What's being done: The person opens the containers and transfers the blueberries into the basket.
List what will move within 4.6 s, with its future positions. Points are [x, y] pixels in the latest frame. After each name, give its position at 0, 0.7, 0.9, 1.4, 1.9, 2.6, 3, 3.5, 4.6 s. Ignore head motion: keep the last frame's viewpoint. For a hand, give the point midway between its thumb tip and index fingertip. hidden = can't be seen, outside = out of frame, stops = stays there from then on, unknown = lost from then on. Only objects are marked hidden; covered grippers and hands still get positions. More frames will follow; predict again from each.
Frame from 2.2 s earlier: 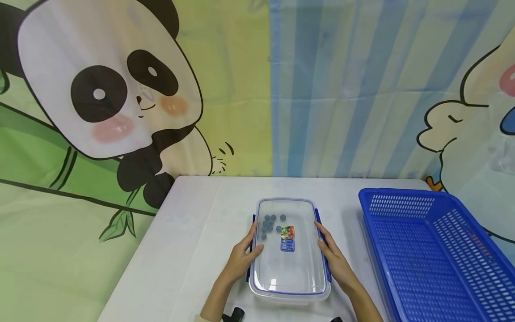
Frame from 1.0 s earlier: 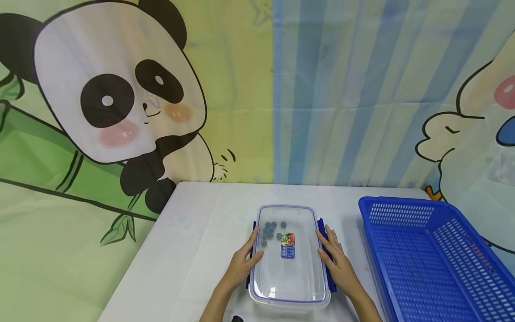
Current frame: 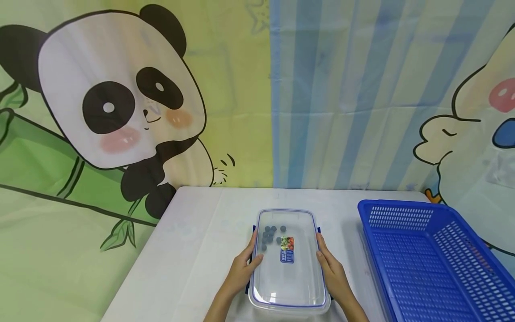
clear plastic lid with blue rim and label: [288, 257] [288, 257] [287, 256] [288, 255] [284, 249] [198, 247] [186, 253] [189, 256] [194, 258]
left hand: [257, 244] [257, 244] [256, 244] [255, 242] [251, 238] [170, 238] [163, 244] [167, 247] [172, 246]

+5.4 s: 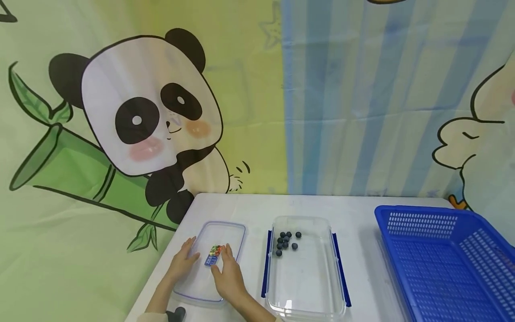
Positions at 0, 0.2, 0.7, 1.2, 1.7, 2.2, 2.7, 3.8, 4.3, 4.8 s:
left hand: [194, 247] [216, 239] [265, 236] [272, 244] stops
right hand: [215, 256] [224, 245] [333, 236] [332, 247] [332, 247] [307, 219] [279, 239] [280, 252] stops

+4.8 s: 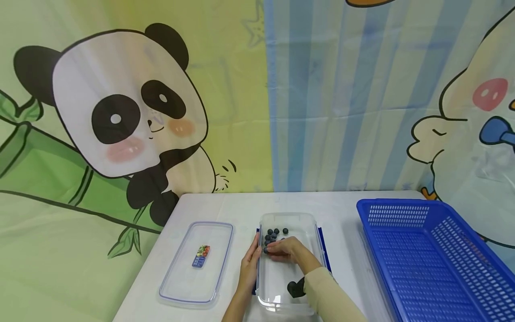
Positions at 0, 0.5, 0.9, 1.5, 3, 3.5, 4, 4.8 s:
blueberry: [266, 250] [288, 225] [362, 217] [401, 249] hidden hidden hidden hidden
right hand: [266, 250] [288, 225] [363, 218] [405, 251] [279, 218] [273, 241] [277, 243] [272, 246]

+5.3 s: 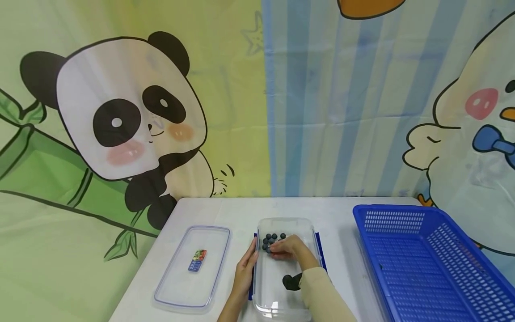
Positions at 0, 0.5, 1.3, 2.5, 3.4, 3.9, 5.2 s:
blueberry: [269, 250] [277, 226] [391, 248] [374, 235] stops
right hand: [268, 250] [279, 226] [397, 249] [350, 206] [264, 243] [266, 244] [263, 250]

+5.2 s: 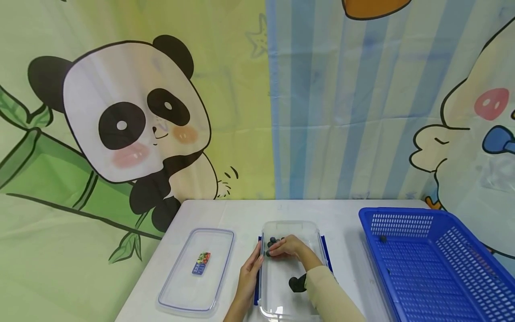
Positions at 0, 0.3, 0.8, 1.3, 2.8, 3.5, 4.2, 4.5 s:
blueberry: [268, 253] [268, 252] [290, 229] [387, 232] [386, 258] hidden hidden hidden
right hand: [268, 254] [268, 251] [291, 228] [390, 233] [423, 253] [329, 211] [276, 232] [283, 236]

